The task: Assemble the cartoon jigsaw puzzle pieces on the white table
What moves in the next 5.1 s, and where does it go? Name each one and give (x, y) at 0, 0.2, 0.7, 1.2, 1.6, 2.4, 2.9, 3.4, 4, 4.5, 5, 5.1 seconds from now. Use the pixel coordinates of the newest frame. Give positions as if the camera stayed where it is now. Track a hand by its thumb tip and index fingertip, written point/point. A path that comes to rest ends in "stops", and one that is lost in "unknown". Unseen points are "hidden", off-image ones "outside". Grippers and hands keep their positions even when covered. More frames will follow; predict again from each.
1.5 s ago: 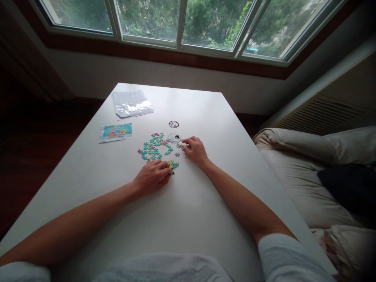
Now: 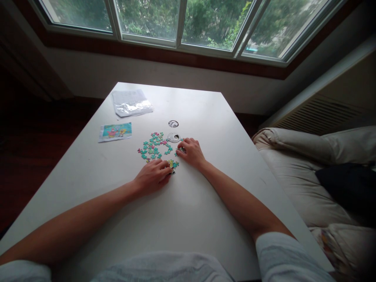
partly assembled cartoon puzzle section: (172, 165) (172, 165) (170, 165) (170, 164) (171, 165) (175, 172) (175, 172) (175, 172) (175, 172) (175, 172) (173, 166) (172, 163)
right hand: (177, 151)/(178, 149) (178, 150)/(179, 149) (196, 138)/(196, 138) (195, 141)/(195, 141) (192, 142)/(191, 142) stops

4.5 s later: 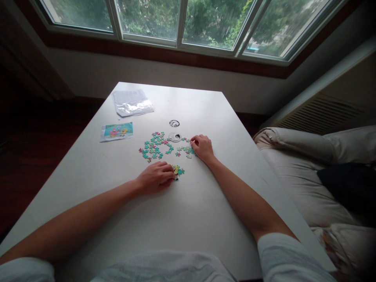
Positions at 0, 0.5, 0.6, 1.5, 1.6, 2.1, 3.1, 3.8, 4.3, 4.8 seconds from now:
partly assembled cartoon puzzle section: (177, 171) (175, 165) (174, 162) (173, 155) (173, 155) (172, 156) (173, 154) (172, 160) stops
small turquoise and yellow puzzle piece: hidden hidden hidden hidden hidden hidden (157, 136) (159, 133) (175, 156) (173, 157)
left hand: (172, 180)/(175, 180) (170, 174)/(173, 173) (169, 172)/(173, 171) (168, 172)/(175, 164) stops
right hand: (192, 142)/(191, 142) (192, 142)/(191, 142) (192, 142)/(191, 142) (164, 134)/(162, 135) (160, 134)/(158, 135) (156, 137)/(156, 135) (157, 138)/(157, 137) (161, 135)/(158, 134) (179, 155)/(176, 158) (177, 157)/(173, 157)

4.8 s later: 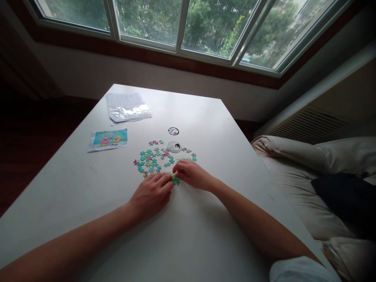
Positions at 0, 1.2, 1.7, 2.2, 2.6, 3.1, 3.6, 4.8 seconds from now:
left hand: (168, 191)/(175, 186) (173, 202)/(179, 194) (173, 204)/(182, 194) (172, 205)/(182, 195) (172, 205)/(181, 196) (173, 207)/(183, 197) (172, 199)/(181, 190) (168, 197)/(175, 190)
right hand: (178, 175)/(174, 175) (205, 151)/(202, 151) (203, 154)/(198, 153) (202, 156)/(198, 156) (201, 157)/(198, 156) (187, 162)/(183, 162) (171, 167)/(170, 165) (178, 170)/(172, 172)

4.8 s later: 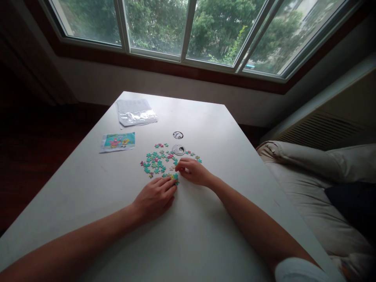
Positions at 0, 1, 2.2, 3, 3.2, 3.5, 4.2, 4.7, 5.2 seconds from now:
left hand: (172, 195)/(179, 189) (172, 197)/(178, 192) (172, 199)/(178, 193) (175, 202)/(183, 195) (176, 202)/(185, 193) (175, 199)/(185, 192) (164, 177)/(168, 177) (165, 179)/(168, 179) (167, 180)/(169, 180)
right hand: (181, 171)/(176, 173) (175, 167)/(171, 166) (172, 173)/(174, 172) (197, 147)/(196, 149) (201, 154)/(200, 155) (200, 166)/(200, 164) (195, 166)/(192, 164) (193, 165)/(193, 164) (193, 165)/(190, 164)

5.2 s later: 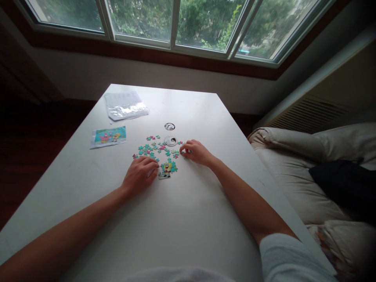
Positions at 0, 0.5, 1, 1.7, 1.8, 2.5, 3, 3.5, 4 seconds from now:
partly assembled cartoon puzzle section: (167, 168) (168, 168) (174, 170) (173, 171) (173, 171) (173, 171) (177, 168) stops
small turquoise puzzle piece: (182, 152) (182, 153) (178, 151) (168, 168) (168, 169) (167, 168) hidden hidden hidden
left hand: (157, 169)/(160, 169) (160, 173)/(163, 172) (165, 187)/(173, 182) (167, 189)/(171, 187) (167, 189)/(171, 187) (167, 190)/(172, 187) (167, 190)/(175, 182) stops
right hand: (184, 154)/(181, 153) (184, 154)/(183, 152) (180, 154)/(177, 151) (170, 167)/(167, 168) (170, 167)/(167, 169) (168, 167)/(168, 166) (185, 148)/(183, 149) (196, 159)/(193, 156) (194, 162)/(195, 159)

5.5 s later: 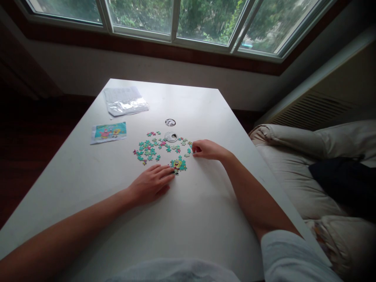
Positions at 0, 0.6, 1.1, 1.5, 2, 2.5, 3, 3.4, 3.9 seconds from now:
small turquoise puzzle piece: hidden hidden hidden hidden hidden (165, 139) (167, 140) (169, 155) (171, 152)
right hand: (195, 156)/(195, 153) (194, 154)/(192, 151) (194, 152)/(192, 151) (194, 152)/(193, 151) (176, 143)/(172, 141) (166, 140)/(164, 138) (170, 142)/(166, 139) (171, 155)/(169, 154) (173, 152)/(170, 152)

